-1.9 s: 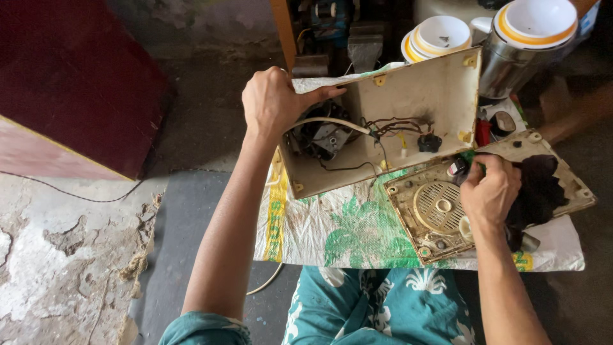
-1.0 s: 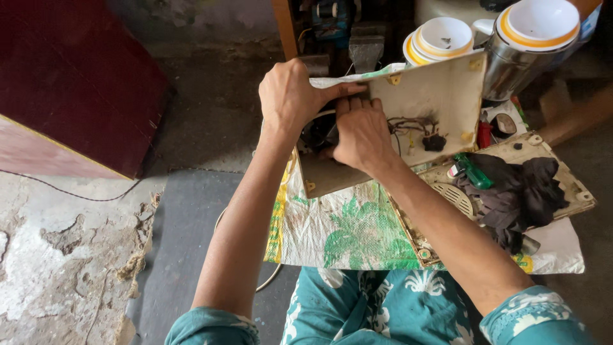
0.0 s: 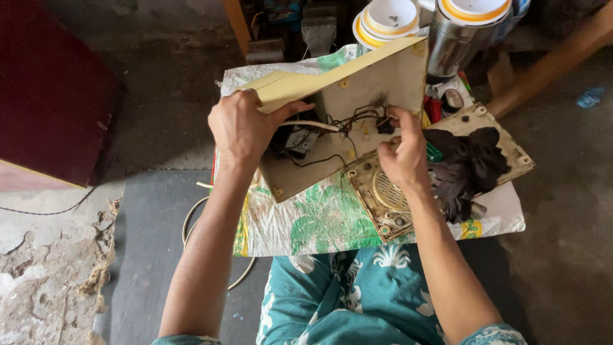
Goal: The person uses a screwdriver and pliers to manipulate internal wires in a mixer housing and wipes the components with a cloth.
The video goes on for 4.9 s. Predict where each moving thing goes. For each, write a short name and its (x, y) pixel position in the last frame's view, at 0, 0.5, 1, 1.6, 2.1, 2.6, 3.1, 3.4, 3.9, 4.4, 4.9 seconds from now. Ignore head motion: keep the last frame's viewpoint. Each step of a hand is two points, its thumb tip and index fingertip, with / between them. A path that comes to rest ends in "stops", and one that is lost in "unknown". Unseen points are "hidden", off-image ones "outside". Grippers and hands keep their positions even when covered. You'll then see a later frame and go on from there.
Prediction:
cream plastic mixer housing with motor and wires: (340, 117) (338, 120) (336, 106) (336, 106) (335, 104) (333, 108) (334, 108) (331, 110) stops
left hand: (306, 106)/(258, 107) (295, 94)/(244, 101) (290, 73)/(240, 85) (287, 68)/(235, 81) (289, 74)/(239, 82) (290, 73)/(239, 75) (286, 77)/(238, 82) (287, 76)/(237, 81) (285, 74)/(236, 78) (288, 78)/(235, 83) (288, 79)/(235, 85)
right hand: (382, 139)/(390, 109) (345, 134)/(348, 121) (336, 155)/(344, 140) (333, 179)/(333, 178) (340, 99)/(354, 105) (383, 113)/(384, 120) (398, 100)/(401, 88) (351, 113)/(341, 111) (360, 89)/(367, 79) (444, 90)/(456, 79) (357, 113)/(366, 107)

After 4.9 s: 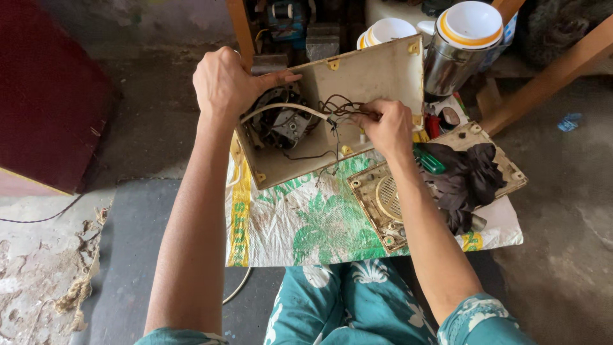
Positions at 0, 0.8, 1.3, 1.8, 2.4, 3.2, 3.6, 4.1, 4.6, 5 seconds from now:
right hand: (355, 116)/(363, 111) (428, 101)/(423, 107) (355, 106)/(361, 105) (379, 106)/(377, 103) (349, 105)/(340, 96) (373, 94)/(375, 92) (324, 105)/(321, 98) (326, 94)/(317, 86) (329, 96)/(318, 87) (373, 86)/(368, 81)

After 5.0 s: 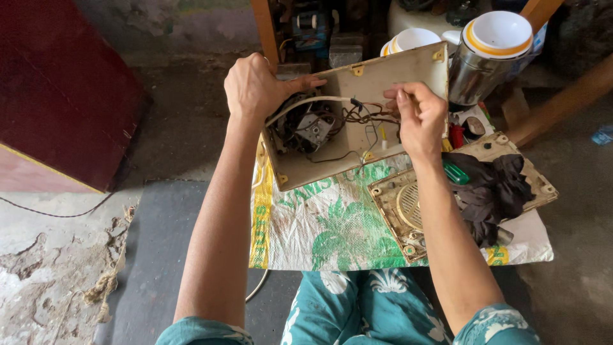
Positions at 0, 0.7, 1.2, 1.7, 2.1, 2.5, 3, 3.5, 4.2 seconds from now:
left hand: (316, 86)/(264, 92) (313, 80)/(262, 86) (306, 78)/(260, 85) stops
right hand: (395, 91)/(389, 87) (424, 101)/(416, 100) (429, 136)/(416, 128) (354, 193)/(355, 189) (352, 165)/(359, 165) (324, 218)/(327, 222) (330, 206)/(339, 200) (436, 132)/(432, 108) (469, 165)/(477, 156)

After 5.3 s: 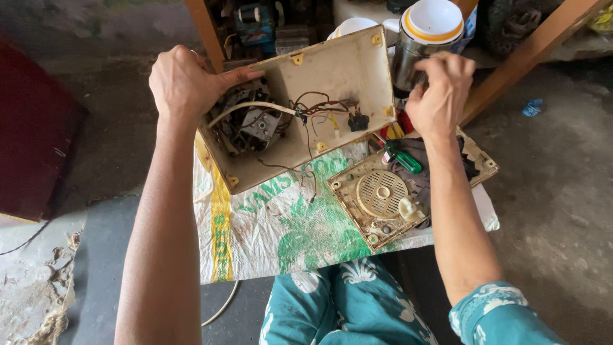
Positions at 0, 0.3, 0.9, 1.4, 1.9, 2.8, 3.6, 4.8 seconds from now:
dark brown cloth: (423, 177) (423, 177) (423, 177) (423, 177) (449, 164) (424, 168) (393, 121) (410, 127)
left hand: (251, 76)/(202, 83) (254, 77)/(200, 87) (252, 79)/(204, 86) (254, 77)/(202, 88) (252, 75)/(204, 85) (256, 75)/(207, 85) (258, 83)/(207, 85) (269, 81)/(213, 83)
right hand: (419, 90)/(417, 75) (394, 135)/(379, 114) (448, 114)/(460, 109) (386, 162)/(383, 158) (473, 118)/(477, 120) (370, 150)/(374, 132) (315, 90)/(309, 73) (415, 89)/(420, 77)

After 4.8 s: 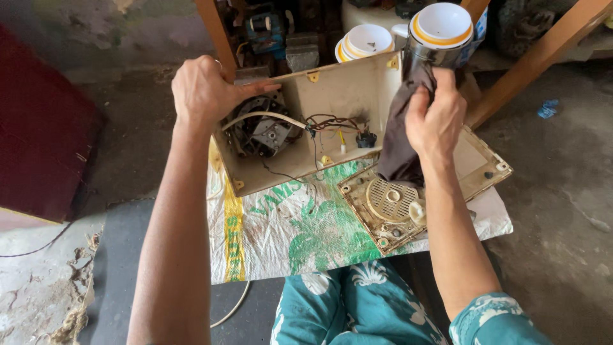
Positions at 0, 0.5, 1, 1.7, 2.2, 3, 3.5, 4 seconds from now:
dark brown cloth: (404, 129) (384, 151) (385, 156) (398, 178) (390, 177) (389, 169) (389, 176) (400, 142)
left hand: (272, 89)/(218, 92) (260, 86)/(213, 88) (258, 87)/(211, 89) (272, 93)/(218, 93) (284, 87)/(231, 86) (270, 88)/(217, 92) (277, 95)/(224, 98) (272, 87)/(218, 92)
right hand: (413, 94)/(417, 82) (369, 120)/(382, 106) (389, 132)/(389, 116) (308, 183)/(324, 156) (315, 196)/(312, 153) (391, 145)/(399, 124) (318, 173)/(308, 157) (409, 119)/(409, 103)

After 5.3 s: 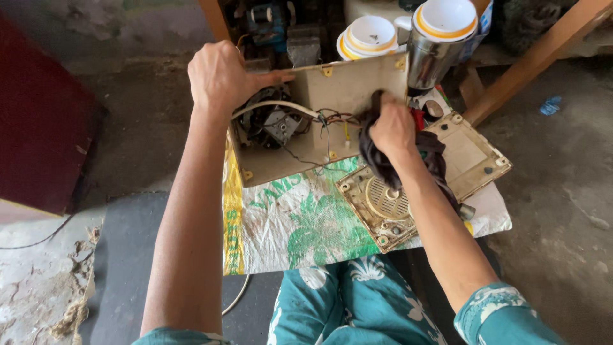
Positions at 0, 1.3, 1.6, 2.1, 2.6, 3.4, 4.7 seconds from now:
dark brown cloth: (395, 153) (371, 165) (385, 169) (432, 116) (401, 180) (402, 186) (422, 163)
left hand: (284, 80)/(230, 81) (295, 79)/(244, 75) (296, 81)/(245, 71) (296, 79)/(242, 71) (288, 77)/(234, 76) stops
right hand: (383, 116)/(384, 98) (270, 175)/(270, 176) (345, 179)/(327, 171) (483, 81)/(480, 54) (311, 181)/(317, 162) (322, 172)/(336, 165) (456, 156)/(467, 147)

